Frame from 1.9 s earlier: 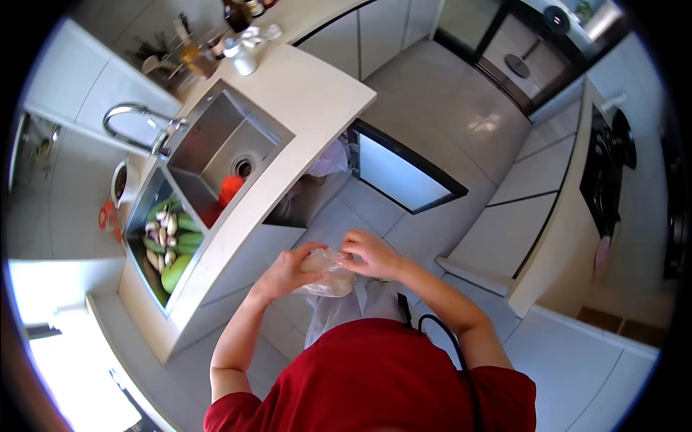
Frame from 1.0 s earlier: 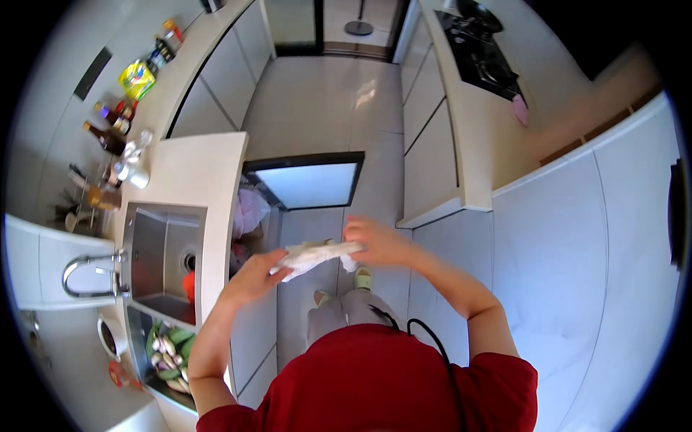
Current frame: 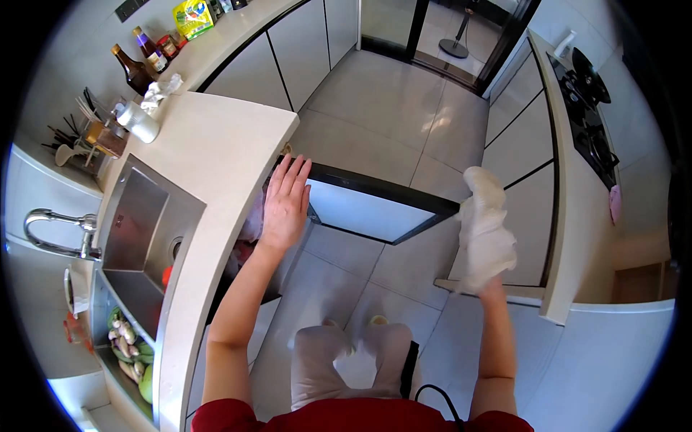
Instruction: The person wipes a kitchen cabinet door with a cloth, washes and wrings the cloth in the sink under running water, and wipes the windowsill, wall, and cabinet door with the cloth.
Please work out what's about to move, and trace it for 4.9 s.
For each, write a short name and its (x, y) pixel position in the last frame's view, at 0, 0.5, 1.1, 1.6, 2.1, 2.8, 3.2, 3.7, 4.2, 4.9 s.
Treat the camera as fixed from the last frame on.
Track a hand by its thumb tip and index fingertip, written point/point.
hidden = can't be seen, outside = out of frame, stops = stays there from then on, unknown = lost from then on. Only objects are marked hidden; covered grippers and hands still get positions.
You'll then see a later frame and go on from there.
white cleaning cloth: (486, 232) (337, 188) (363, 193) (433, 216) (436, 217) (432, 207) (435, 209) (507, 233) (424, 214) (410, 224)
left hand: (305, 188)/(307, 164) (300, 179)/(308, 166) (294, 181)/(303, 169) (294, 177)/(303, 166) (294, 181)/(305, 169) (297, 176)/(307, 166) stops
right hand: (462, 247)/(466, 227) (328, 187)/(327, 178) (356, 185)/(355, 182) (436, 211)/(442, 196) (364, 199)/(370, 179) (440, 202)/(464, 198) (454, 207)/(461, 201) (529, 234)/(536, 221) (431, 210)/(453, 204) (416, 217)/(434, 211)

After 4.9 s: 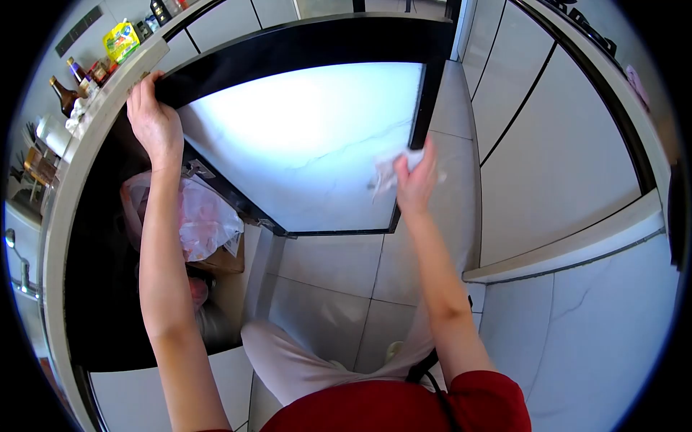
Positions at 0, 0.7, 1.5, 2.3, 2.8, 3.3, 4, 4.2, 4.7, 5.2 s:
white cleaning cloth: (394, 171) (389, 198) (396, 142) (405, 119) (388, 233) (376, 260) (382, 129) (386, 108) (226, 136) (310, 109)
left hand: (153, 101)/(159, 73) (151, 101)/(157, 72) (151, 101)/(159, 72) (147, 101)/(155, 71) (148, 101)/(158, 71) (315, 249)/(350, 261) (424, 162)/(419, 137) (400, 140)/(399, 118) (280, 124)/(241, 104) (321, 131)/(324, 106)
right hand: (399, 156)/(427, 135) (396, 190)/(420, 172) (410, 118)/(464, 83) (412, 96)/(460, 60) (392, 225)/(413, 211) (369, 276)/(375, 274) outside/(420, 35) outside/(433, 29) outside/(433, 37) outside/(428, 32)

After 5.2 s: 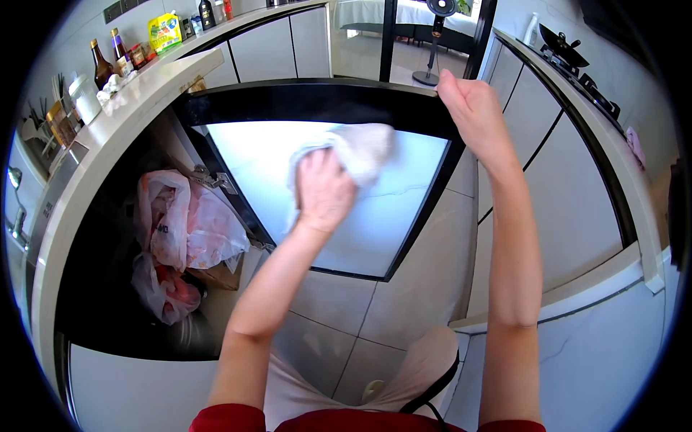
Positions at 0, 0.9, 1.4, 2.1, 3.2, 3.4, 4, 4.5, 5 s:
white cleaning cloth: (346, 153) (215, 152) (218, 151) (226, 168) (197, 146) (206, 145) (235, 189) (217, 163) (213, 173)
left hand: (351, 174)/(360, 153) (233, 148)/(221, 138) (243, 154)/(240, 133) (252, 164)/(239, 148) (217, 154)/(208, 130) (223, 155)/(209, 136) (243, 194)/(226, 172) (234, 172)/(196, 145) (234, 167)/(221, 171)
right hand: (441, 76)/(457, 106) (443, 78)/(467, 114) (445, 77)/(469, 111) (229, 126)/(221, 92) (214, 125)/(224, 99) stops

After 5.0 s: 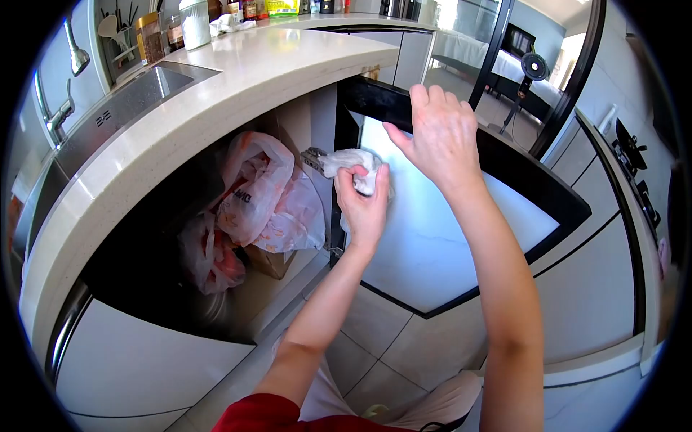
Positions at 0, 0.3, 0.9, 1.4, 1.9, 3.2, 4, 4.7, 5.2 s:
white cleaning cloth: (355, 168) (359, 148) (352, 171) (349, 220) (377, 108) (360, 93) (371, 204) (383, 271) (374, 213)
left hand: (381, 173)/(364, 170) (375, 164)/(357, 140) (378, 195)/(357, 152) (362, 227)/(349, 196) (425, 112)/(422, 85) (376, 114)/(389, 85) (386, 210)/(397, 193) (397, 280)/(401, 267) (395, 225)/(398, 211)
right hand: (395, 124)/(423, 109) (395, 125)/(423, 109) (403, 127)/(425, 109) (401, 125)/(424, 109) (435, 106)/(432, 111) (432, 114)/(428, 98) (429, 115)/(428, 102) (426, 115)/(436, 114) (427, 121)/(435, 116)

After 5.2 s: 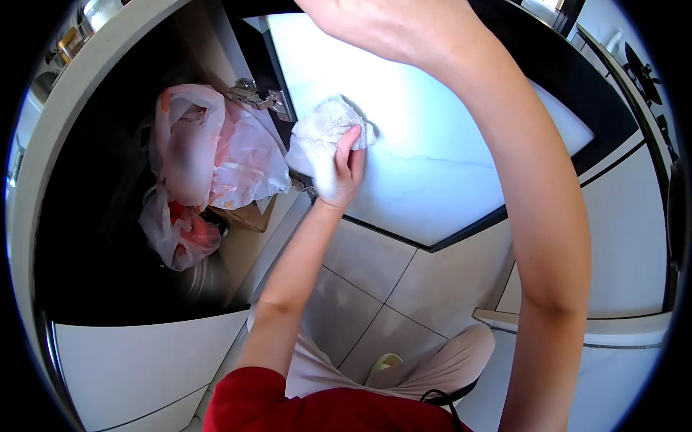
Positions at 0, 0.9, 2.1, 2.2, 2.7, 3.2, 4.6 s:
white cleaning cloth: (324, 138) (363, 189) (354, 188) (354, 190) (340, 159) (353, 203) (325, 209)
left hand: (359, 149)/(355, 130) (369, 180)/(354, 176) (360, 183)/(352, 181) (357, 185)/(350, 185) (341, 157)/(328, 152) (349, 206)/(341, 201) (334, 222)/(325, 210)
right hand: outside outside (375, 205)/(369, 186) (371, 211)/(374, 191) (377, 173)/(369, 157) (371, 217)/(366, 204) (329, 219)/(323, 203)

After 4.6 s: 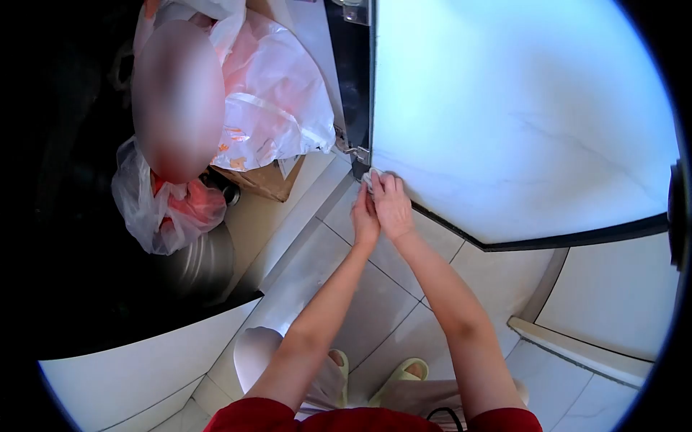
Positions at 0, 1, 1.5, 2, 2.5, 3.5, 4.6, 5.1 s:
white cleaning cloth: (371, 180) (427, 216) (475, 241) (387, 203) (451, 239) (438, 216) (447, 205) (507, 118)
left hand: (379, 198)/(368, 181) (421, 232)/(410, 200) (459, 259)/(469, 230) (368, 211)/(370, 180) (429, 247)/(435, 213) (384, 191)/(379, 184) (432, 196)/(430, 190) (473, 110)/(468, 93)
right hand: (377, 195)/(372, 172) (443, 234)/(443, 217) (476, 256)/(485, 240) (409, 220)/(412, 201) (462, 258)/(472, 235) (478, 243)/(482, 233) (439, 220)/(447, 204) (504, 154)/(522, 123)

